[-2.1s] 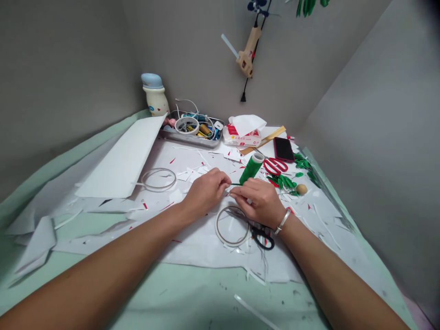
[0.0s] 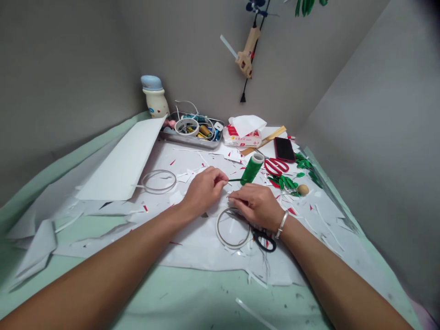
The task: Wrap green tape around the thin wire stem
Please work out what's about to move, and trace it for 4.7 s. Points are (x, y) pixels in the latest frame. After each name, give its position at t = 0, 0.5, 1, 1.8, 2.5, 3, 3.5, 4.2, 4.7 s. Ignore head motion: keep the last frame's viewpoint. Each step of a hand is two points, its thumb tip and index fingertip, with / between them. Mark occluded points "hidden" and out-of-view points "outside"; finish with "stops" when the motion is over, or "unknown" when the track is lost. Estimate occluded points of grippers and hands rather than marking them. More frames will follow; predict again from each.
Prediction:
thin green-wrapped wire stem: (234, 180) (245, 192) (238, 183) (241, 197) (239, 197) (234, 182) (245, 188) (244, 193) (238, 190)
left hand: (225, 183)/(226, 184) (234, 193)/(238, 193) (229, 185)/(231, 177) (230, 195)/(234, 197) (229, 195)/(233, 197) (223, 183)/(226, 186) (233, 189)/(236, 190) (234, 192)/(238, 193) (229, 190)/(233, 192)
right hand: (234, 201)/(229, 202) (246, 184)/(243, 188) (238, 195)/(233, 196) (242, 185)/(237, 187) (240, 188)/(235, 190) (232, 204)/(227, 205) (241, 190)/(237, 192) (245, 185)/(241, 187) (239, 192)/(235, 192)

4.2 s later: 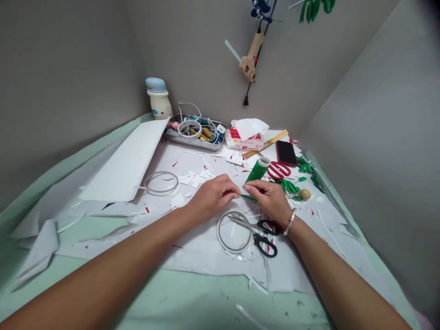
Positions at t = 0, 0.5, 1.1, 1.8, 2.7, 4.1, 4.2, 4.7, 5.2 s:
thin green-wrapped wire stem: (247, 196) (240, 194) (240, 183) (240, 181) (244, 201) (247, 197) (248, 191) (241, 196) (240, 183)
left hand: (236, 195)/(241, 196) (231, 194)/(235, 196) (229, 185)/(234, 186) (228, 183)/(233, 184) (232, 196)/(239, 199) (235, 195)/(241, 197) (235, 191)/(239, 192) (232, 194)/(238, 197) (228, 185)/(233, 186)
right hand: (247, 188)/(243, 190) (242, 195)/(237, 196) (238, 203)/(233, 204) (238, 202)/(233, 204) (246, 189)/(242, 191) (246, 189)/(242, 191) (244, 193)/(239, 195) (242, 192)/(239, 194) (236, 203)/(232, 204)

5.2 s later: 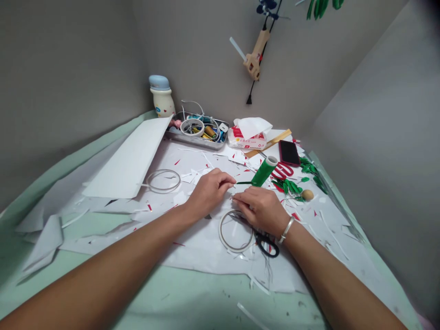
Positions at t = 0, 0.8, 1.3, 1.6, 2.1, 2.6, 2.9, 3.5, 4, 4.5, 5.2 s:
thin green-wrapped wire stem: (242, 182) (239, 190) (243, 181) (243, 200) (240, 184) (248, 200) (250, 202) (241, 193) (240, 182) (245, 181) (244, 181)
left hand: (230, 184)/(235, 185) (229, 188)/(234, 191) (232, 183)/(235, 184) (232, 195)/(237, 198) (229, 185)/(235, 187) (236, 198)/(243, 191) (236, 201)/(242, 204) (231, 191)/(236, 193) (229, 184)/(232, 186) (235, 185)/(237, 185) (232, 183)/(235, 185)
right hand: (239, 202)/(234, 203) (239, 201)/(234, 200) (240, 201)/(235, 202) (246, 190)/(241, 192) (239, 202)/(234, 203) (249, 188)/(245, 190) (250, 186)/(247, 189) (245, 193)/(239, 194) (239, 202)/(234, 204) (244, 197)/(237, 198) (242, 200)/(235, 201)

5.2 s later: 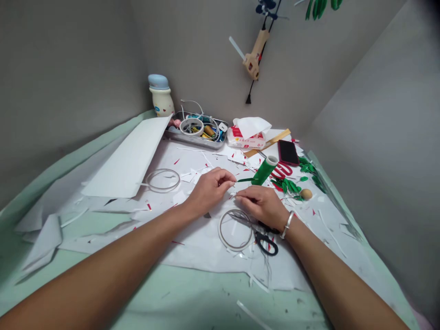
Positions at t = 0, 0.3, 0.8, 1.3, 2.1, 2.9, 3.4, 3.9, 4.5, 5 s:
thin green-wrapped wire stem: (243, 181) (247, 200) (240, 187) (251, 194) (247, 184) (246, 186) (248, 198) (243, 179) (250, 185) (248, 201)
left hand: (232, 183)/(234, 184) (235, 196)/(240, 199) (230, 186)/(235, 188) (239, 193)/(243, 195) (238, 187)/(240, 188) (237, 187)/(239, 188) (235, 195)/(239, 197) (233, 184)/(234, 183) (238, 187)/(239, 188) (235, 197)/(239, 200)
right hand: (241, 199)/(235, 200) (248, 187)/(244, 189) (239, 199)/(235, 200) (246, 191)/(241, 193) (243, 194)/(238, 196) (240, 196)/(235, 198) (251, 184)/(246, 185) (240, 198)/(234, 200) (247, 189)/(242, 191) (249, 186)/(244, 188)

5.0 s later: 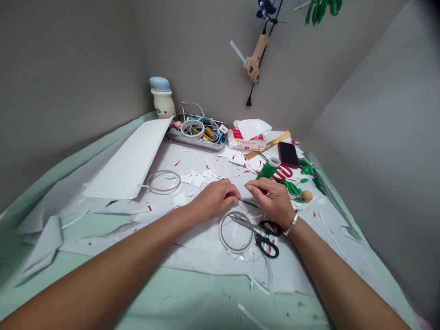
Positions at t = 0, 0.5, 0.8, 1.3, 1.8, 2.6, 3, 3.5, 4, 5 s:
thin green-wrapped wire stem: (249, 203) (244, 182) (245, 198) (243, 182) (254, 192) (247, 184) (248, 202) (242, 184) (247, 183) (241, 192)
left hand: (236, 199)/(240, 202) (233, 186)/(234, 186) (235, 196)/(239, 198) (232, 185)/(234, 186) (241, 193)/(243, 194) (237, 187)/(238, 187) (234, 198)/(239, 200) (229, 186)/(232, 187) (236, 187)/(237, 186) (230, 190)/(235, 191)
right hand: (250, 188)/(245, 190) (241, 202)/(236, 204) (248, 191)/(243, 192) (240, 203)/(235, 204) (250, 189)/(246, 191) (244, 197)/(238, 199) (251, 187)/(246, 189) (239, 203)/(234, 204) (244, 198)/(239, 200) (242, 200)/(237, 200)

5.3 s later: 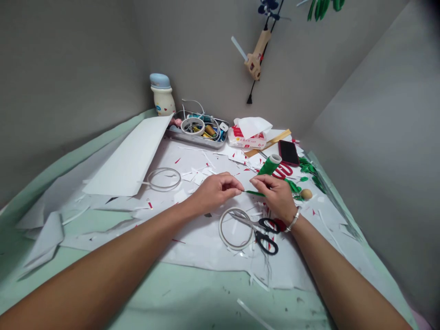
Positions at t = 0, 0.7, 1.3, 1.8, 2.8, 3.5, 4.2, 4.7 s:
thin green-wrapped wire stem: (253, 192) (253, 198) (249, 200) (239, 189) (242, 187) (253, 202) (246, 198) (241, 182)
left hand: (240, 191)/(242, 192) (239, 194)/(244, 197) (235, 196)/(240, 198) (228, 187)/(233, 189) (229, 188)/(236, 189) (239, 200)/(243, 204) (234, 195)/(239, 198) (228, 184)/(231, 186)
right hand: (254, 182)/(250, 183) (252, 184)/(249, 185) (252, 184)/(248, 185) (240, 199)/(235, 199) (241, 198)/(236, 196) (250, 185)/(246, 187) (247, 187)/(242, 189) (238, 201)/(233, 203)

